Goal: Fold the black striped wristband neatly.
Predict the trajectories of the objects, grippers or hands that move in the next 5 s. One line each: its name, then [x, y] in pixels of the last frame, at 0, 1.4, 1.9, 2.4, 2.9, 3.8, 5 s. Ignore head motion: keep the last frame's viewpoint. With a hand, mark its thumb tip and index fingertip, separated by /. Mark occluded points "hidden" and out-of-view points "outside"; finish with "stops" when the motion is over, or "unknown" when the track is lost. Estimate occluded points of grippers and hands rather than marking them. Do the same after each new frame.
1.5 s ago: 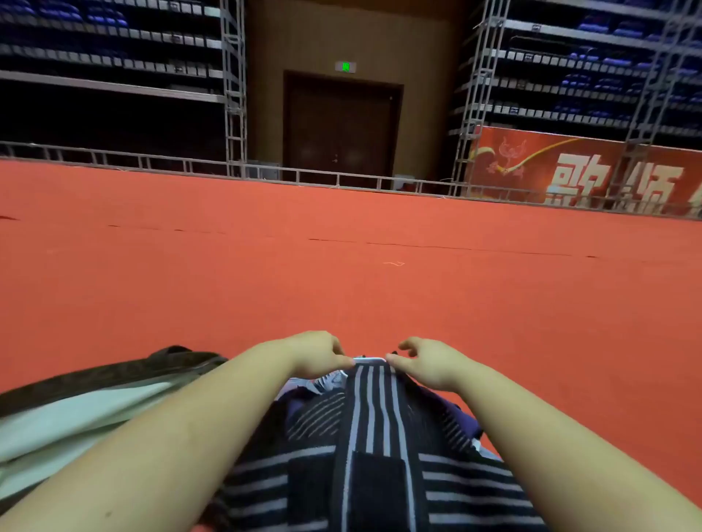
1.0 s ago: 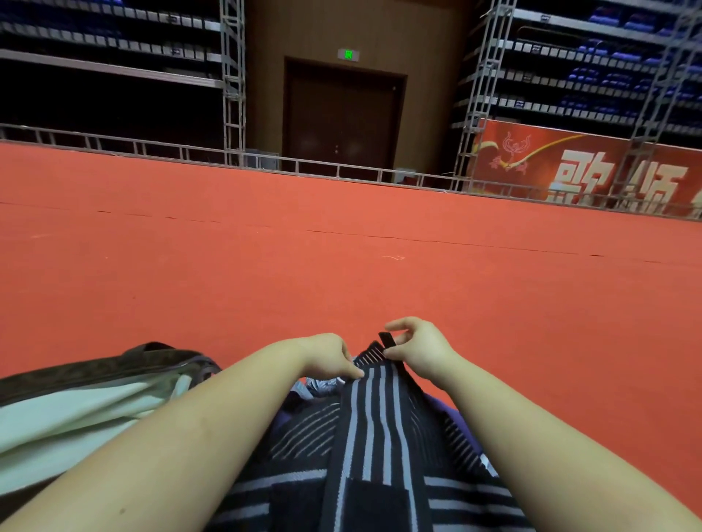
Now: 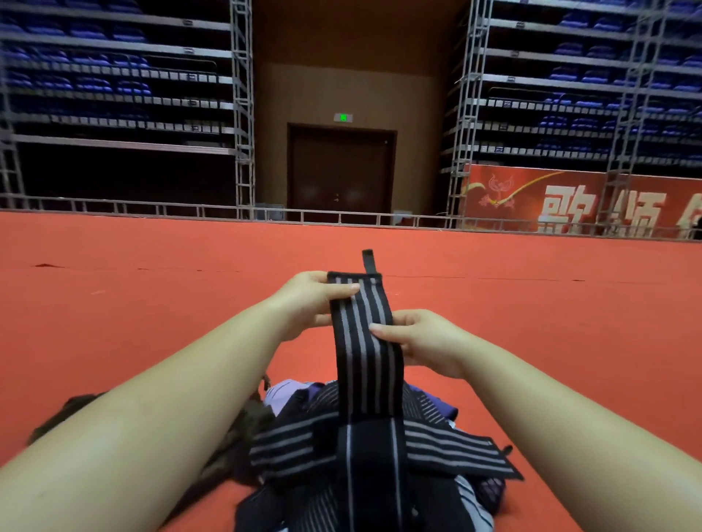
black wristband with grey stripes: [370, 411] outside outside outside outside outside outside
left hand: [359, 288]/[358, 286] outside outside outside outside outside [60, 468]/[53, 492]
right hand: [367, 329]/[360, 332] outside outside outside outside outside outside

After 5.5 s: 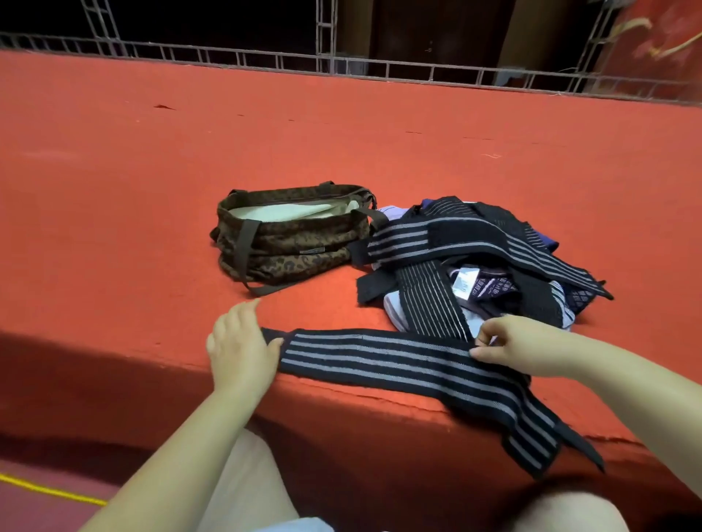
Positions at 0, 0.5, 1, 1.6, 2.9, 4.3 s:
black wristband with grey stripes: [411, 365] [455, 388] [458, 385] [364, 334] [336, 349] [291, 332]
left hand: [281, 340]/[258, 308] [421, 388]/[409, 349] [598, 444]/[581, 371] [344, 313]/[351, 307] [299, 326]/[282, 315] [270, 328]/[269, 287]
right hand: [464, 354]/[483, 356] [566, 409]/[579, 407] [608, 373]/[617, 373] [366, 366]/[364, 286] [372, 381]/[371, 355] [302, 329]/[319, 309]

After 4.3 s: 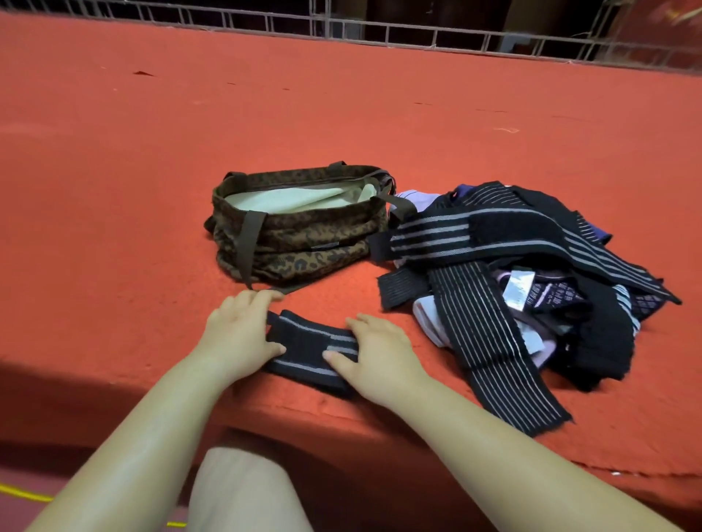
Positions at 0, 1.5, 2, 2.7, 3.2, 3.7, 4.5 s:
black wristband with grey stripes: [309, 351] [305, 298] [292, 300] [318, 311] stops
black wristband with grey stripes: [513, 231] [513, 231] [513, 231] [513, 231] [505, 238] [506, 273] [570, 303]
left hand: [283, 344]/[280, 293] [282, 283]/[260, 293] [266, 311]/[263, 310] [385, 252]/[388, 235] [502, 241]/[492, 197] [451, 267]/[440, 242] [449, 260]/[423, 266]
right hand: [324, 348]/[340, 320] [323, 291]/[341, 287] [316, 312]/[310, 293] [413, 270]/[403, 233] [521, 231]/[525, 195] [552, 258]/[556, 239] [645, 280]/[687, 292]

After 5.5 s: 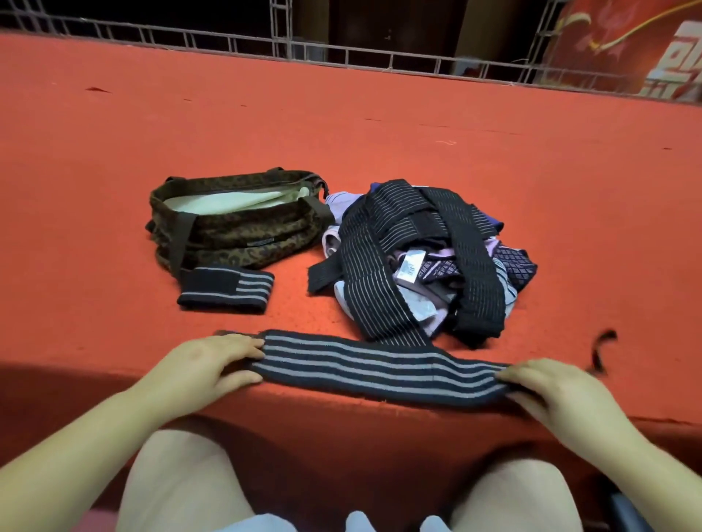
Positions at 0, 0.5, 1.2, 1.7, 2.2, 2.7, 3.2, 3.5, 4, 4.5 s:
black wristband with grey stripes: [384, 371] [390, 371] [382, 364] [300, 335] [247, 343] [264, 347] [280, 350] [269, 345] [218, 334] [228, 345]
left hand: [260, 378]/[262, 363] [503, 401]/[490, 377] [481, 329]/[495, 339] [286, 316]/[288, 327] [224, 333]/[213, 337] [219, 331]/[209, 327] [361, 344]/[362, 343] [350, 322]/[339, 356] [228, 317]/[213, 336] [225, 348]/[216, 341]
right hand: [500, 387]/[502, 380] [527, 391]/[532, 357] [486, 318]/[476, 339] [307, 374]/[297, 301] [239, 383]/[240, 325] [281, 384]/[273, 336] [369, 386]/[389, 366] [346, 396]/[355, 342] [220, 382]/[226, 316] [249, 353]/[274, 314]

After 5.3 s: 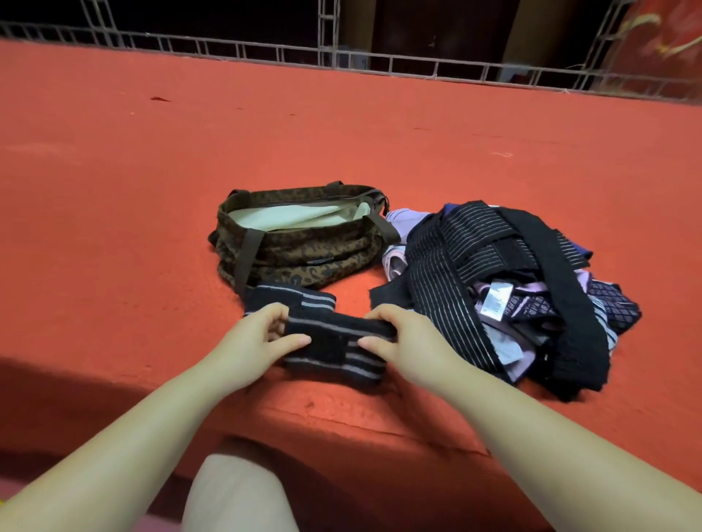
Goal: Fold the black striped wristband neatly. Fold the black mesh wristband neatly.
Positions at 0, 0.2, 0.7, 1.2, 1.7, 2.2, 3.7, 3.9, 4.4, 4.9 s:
black wristband with grey stripes: [331, 343] [309, 304] [288, 300] [288, 300] [339, 306] stops
black mesh wristband with thin lines: [444, 296] [444, 296] [444, 296] [444, 296] [444, 296] [454, 331] [492, 228] [486, 222] [487, 214] [475, 232]
left hand: [307, 340]/[299, 330] [286, 290]/[273, 293] [266, 289]/[244, 288] [271, 315]/[271, 284] [312, 282]/[325, 271] [434, 297]/[472, 276] [475, 206]/[478, 210] [463, 211]/[461, 213] [417, 201]/[410, 209] [407, 198]/[396, 219]
right hand: [358, 341]/[360, 329] [333, 301]/[340, 287] [314, 294]/[326, 277] [300, 346]/[309, 297] [368, 302]/[363, 267] [455, 310]/[481, 295] [487, 214]/[490, 213] [504, 192]/[505, 203] [544, 185]/[542, 202] [530, 201]/[541, 217]

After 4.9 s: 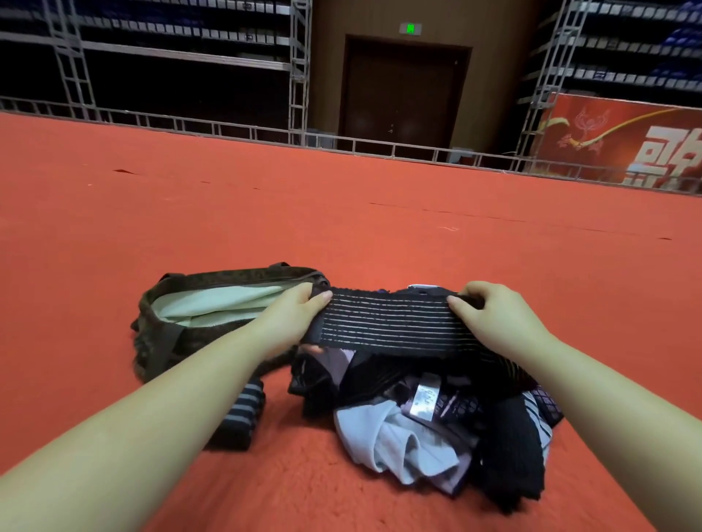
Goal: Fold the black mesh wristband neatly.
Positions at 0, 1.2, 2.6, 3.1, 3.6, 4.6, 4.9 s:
black mesh wristband with thin lines: [400, 324] [423, 362] outside outside outside [251, 523] [251, 522]
left hand: [332, 290]/[324, 310] [374, 338]/[372, 326] outside/[391, 525] outside outside [250, 475]/[245, 478] [249, 464]/[240, 465]
right hand: [448, 295]/[459, 311] [415, 319]/[428, 329] outside/[514, 517] outside/[583, 523] [550, 530]/outside outside/[258, 458] outside/[264, 465]

